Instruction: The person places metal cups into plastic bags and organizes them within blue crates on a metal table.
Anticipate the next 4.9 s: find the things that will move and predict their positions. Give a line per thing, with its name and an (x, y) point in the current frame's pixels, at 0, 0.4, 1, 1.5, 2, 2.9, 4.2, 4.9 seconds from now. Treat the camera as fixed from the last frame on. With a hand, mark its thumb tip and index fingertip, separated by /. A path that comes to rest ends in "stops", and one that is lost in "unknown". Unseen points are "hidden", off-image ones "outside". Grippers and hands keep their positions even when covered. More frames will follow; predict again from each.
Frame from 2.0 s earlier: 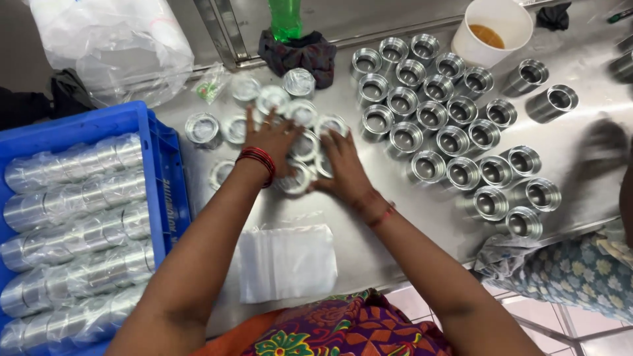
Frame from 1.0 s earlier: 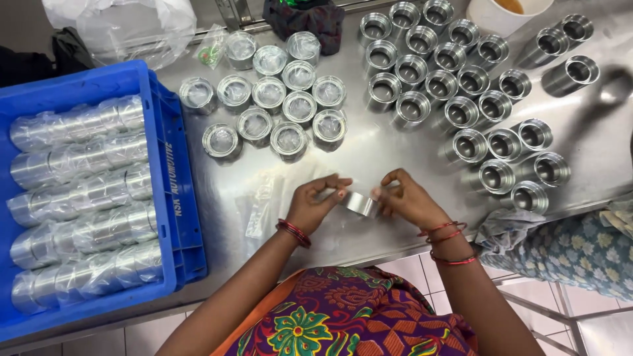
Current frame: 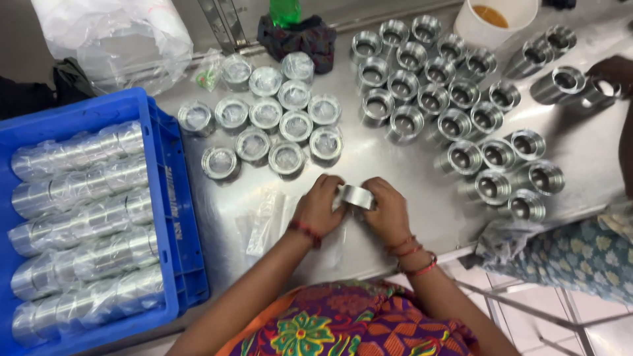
metal cup: (356, 197) (355, 160) stops
metal cup: (405, 123) (403, 128) (376, 204) (339, 206) (342, 165) (326, 136) stops
metal cup: (377, 105) (377, 105) (377, 105) (377, 105) (377, 105) (389, 126) (351, 210) (389, 175)
clear plastic bag: (354, 203) (355, 160) stops
clear plastic bag: hidden (322, 230) (350, 208) (350, 222) (342, 165) (326, 136) stops
clear plastic bag: hidden hidden hidden hidden (307, 240) (311, 236) (348, 220) (389, 175)
left hand: (345, 203)/(342, 187) (341, 229)/(335, 229) (347, 208)/(352, 202) (339, 221)/(332, 185) (327, 223)/(312, 200) (332, 231)/(328, 228) (345, 216)/(343, 199) (331, 226)/(328, 224)
right hand: (352, 204)/(359, 188) (392, 143)/(406, 108) (375, 223)/(365, 189) (342, 215)/(352, 202) (353, 169)/(347, 155) (381, 150)/(380, 107) (362, 229)/(358, 205) (437, 178)/(476, 128)

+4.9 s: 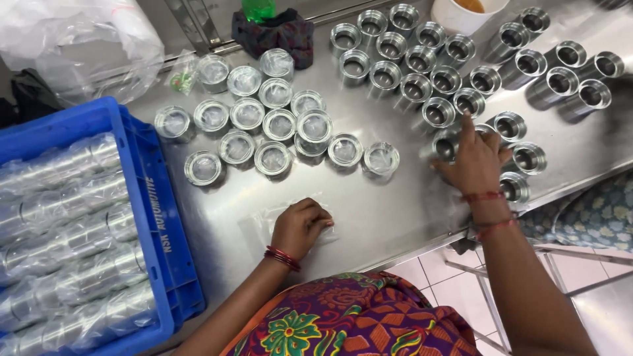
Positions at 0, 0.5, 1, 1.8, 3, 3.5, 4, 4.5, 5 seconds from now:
blue crate filled with bagged cups: (64, 242) (64, 242) (64, 242) (64, 242) (124, 247) outside outside stops
dark wiping cloth: (48, 100) (48, 100) (48, 100) (48, 100) (48, 100) (48, 100) (92, 134) (35, 186) (241, 221)
metal cup: (446, 146) (313, 232) (299, 237) hidden hidden hidden hidden hidden hidden
clear plastic bag: (307, 222) (336, 223) (324, 242) hidden hidden hidden hidden hidden hidden
left hand: (329, 221)/(325, 220) (325, 234)/(322, 229) (311, 247)/(300, 218) (34, 355)/(16, 340) outside unknown
right hand: (432, 166)/(470, 114) (350, 225)/(351, 194) (317, 233)/(321, 221) unknown

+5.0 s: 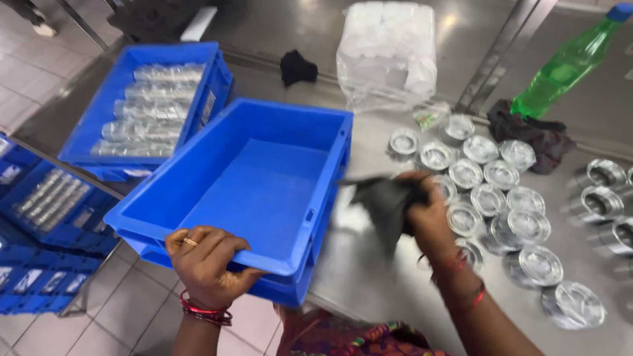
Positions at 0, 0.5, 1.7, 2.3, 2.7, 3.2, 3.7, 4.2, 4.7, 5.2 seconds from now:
blue plastic crate: (242, 193) (245, 199) (291, 131) (308, 149) (301, 148) (310, 143) (304, 135) (273, 162) (280, 151) (286, 161)
dark wiping cloth: (388, 206) (344, 146) (366, 254) (353, 226) (352, 239) (285, 159) (330, 222) (286, 17) (300, 65) (300, 65)
left hand: (276, 260)/(244, 249) (277, 263)/(245, 265) (339, 191)/(333, 151) (295, 205)/(292, 207) (316, 247)/(304, 210) (271, 149)/(266, 140) (297, 223)/(307, 207) (253, 17)/outside (275, 132)/(278, 102) (413, 216)/(422, 176)
right hand: (407, 208)/(405, 175) (356, 163)/(352, 123) (389, 263)/(374, 243) (358, 234)/(356, 206) (345, 254)/(326, 222) (322, 218)/(331, 193) (316, 227)/(320, 190) (247, 261)/(250, 215) (336, 227)/(334, 220) (489, 244)/(528, 210)

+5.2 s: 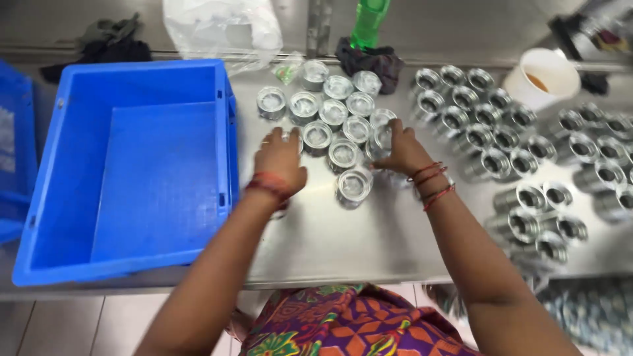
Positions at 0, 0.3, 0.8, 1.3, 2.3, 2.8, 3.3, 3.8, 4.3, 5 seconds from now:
metal cup: (443, 191) (443, 191) (443, 191) (443, 191) (443, 191) (443, 191) (403, 170) (399, 178) (230, 188) hidden
metal cup: (353, 186) (353, 186) (353, 186) (353, 186) (353, 186) (353, 186) (353, 186) (299, 190) (225, 196) hidden
bagged metal cup: (316, 135) (316, 135) (313, 146) (310, 158) hidden hidden (110, 246) (110, 246) (110, 246) hidden
bagged metal cup: (290, 141) (288, 142) (292, 151) (298, 161) hidden hidden (88, 248) (88, 248) (88, 248) hidden
bagged metal cup: (343, 154) (343, 154) (343, 154) (343, 154) (343, 154) (343, 154) (351, 165) (381, 194) (189, 202) hidden
bagged metal cup: (377, 150) (388, 150) hidden hidden hidden hidden (137, 238) (137, 238) hidden hidden
left hand: (300, 170)/(293, 129) (301, 153)/(289, 127) (323, 145)/(322, 138) (314, 176)/(301, 149) (152, 225)/(154, 231) (182, 185)/(182, 173) (341, 176)/(363, 153) (369, 209)/(381, 185) (198, 234)/(200, 179) (193, 238)/(196, 204)
right hand: (372, 166)/(390, 125) (372, 162)/(395, 124) (369, 175)/(378, 134) unknown

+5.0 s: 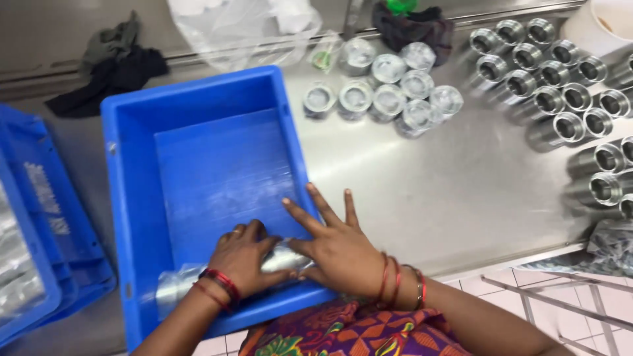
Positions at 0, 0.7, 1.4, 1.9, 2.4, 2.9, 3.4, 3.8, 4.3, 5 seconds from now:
bagged metal cup: (318, 99) (326, 104) (369, 151) (225, 253) hidden hidden hidden hidden hidden hidden
bagged metal cup: (355, 97) (355, 97) (378, 149) (241, 245) hidden hidden hidden hidden hidden hidden
bagged metal cup: (389, 100) (389, 100) (394, 146) (256, 239) hidden hidden hidden hidden hidden hidden
bagged metal cup: (416, 84) (416, 84) (416, 84) (416, 84) (416, 84) (416, 84) (416, 101) (419, 115) (298, 207) hidden
bagged metal cup: (389, 68) (389, 68) (389, 68) (389, 68) (389, 68) (389, 68) (398, 81) (389, 111) (273, 214) hidden
bagged metal cup: (357, 54) (357, 54) (357, 54) (357, 54) (357, 54) (358, 68) (363, 94) (367, 114) (254, 214) hidden
bagged metal cup: (445, 101) (413, 134) (408, 143) (273, 232) hidden hidden hidden hidden hidden hidden
bagged metal cup: (416, 115) (416, 115) (416, 115) (416, 115) (416, 115) (403, 119) (421, 115) (435, 111) (320, 199) hidden
left hand: (292, 275)/(278, 236) (339, 120)/(333, 99) (383, 168)/(367, 139) (219, 220)/(227, 216) (228, 231)/(221, 236) (356, 85)/(367, 53) (396, 97)/(401, 60) (393, 122)/(380, 94) (285, 248)/(264, 195) (276, 262)/(265, 208)
right hand: (307, 272)/(295, 232) (412, 145)/(430, 109) (410, 162)/(407, 124) (252, 230)/(246, 213) (265, 217)/(260, 184) (391, 124)/(411, 98) (407, 116)/(425, 81) (419, 124)/(429, 90) (307, 235)/(297, 174) (285, 242)/(272, 207)

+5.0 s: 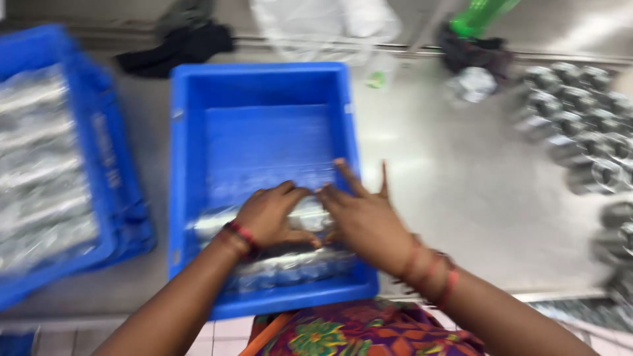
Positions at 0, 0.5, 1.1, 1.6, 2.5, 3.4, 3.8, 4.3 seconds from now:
grey rag: hidden outside outside outside outside outside outside (601, 302)
metal cup: (577, 78) (577, 78) (577, 78) (577, 78) (546, 77) (531, 102) (496, 129) (513, 126)
metal cup: (608, 74) (608, 74) (608, 74) (608, 74) (592, 67) (580, 92) (544, 124) (547, 123)
metal cup: outside outside outside outside outside (620, 101) (586, 131) (589, 130)
metal cup: (585, 104) (585, 104) (585, 104) (585, 104) (585, 104) (540, 124) (492, 152) (494, 154)
metal cup: (612, 101) (612, 101) (612, 101) (612, 101) (612, 101) (584, 123) (547, 151) (562, 152)
metal cup: outside outside outside outside outside outside (624, 140) (627, 140)
metal cup: (610, 123) (610, 123) (610, 123) (610, 123) (610, 123) (568, 142) (520, 167) (528, 164)
metal cup: outside outside outside outside outside (626, 131) (589, 160) (598, 161)
metal cup: outside outside outside outside outside outside (628, 175) outside
metal cup: outside outside outside outside outside (603, 152) (558, 182) (565, 183)
metal cup: outside outside outside outside outside outside (597, 195) (603, 198)
metal cup: outside outside outside outside (555, 151) (556, 177) (530, 211) (544, 210)
metal cup: outside outside outside outside outside (623, 216) (573, 255) (562, 251)
metal cup: outside outside outside outside outside (620, 191) (573, 224) (572, 218)
metal cup: outside outside outside (568, 206) (424, 202) stops
metal cup: hidden hidden outside (593, 200) (544, 226) (544, 226) (527, 240) (514, 233)
metal cup: outside outside outside (608, 240) hidden (419, 232) stops
metal cup: hidden hidden (629, 245) (565, 235) hidden hidden (527, 273) (527, 273)
metal cup: hidden hidden (622, 266) (586, 268) hidden hidden (472, 249) (472, 249)
left hand: (318, 252)/(312, 193) (334, 230)/(315, 187) (503, 146)/(497, 106) (618, 105)/(607, 80) outside (597, 70)/(576, 93) (545, 112)/(524, 121) (482, 166)/(468, 140)
right hand: (332, 233)/(324, 194) (346, 228)/(347, 203) outside (632, 204)/(619, 194) outside outside (626, 177)/(614, 157) (568, 308)/(576, 286)

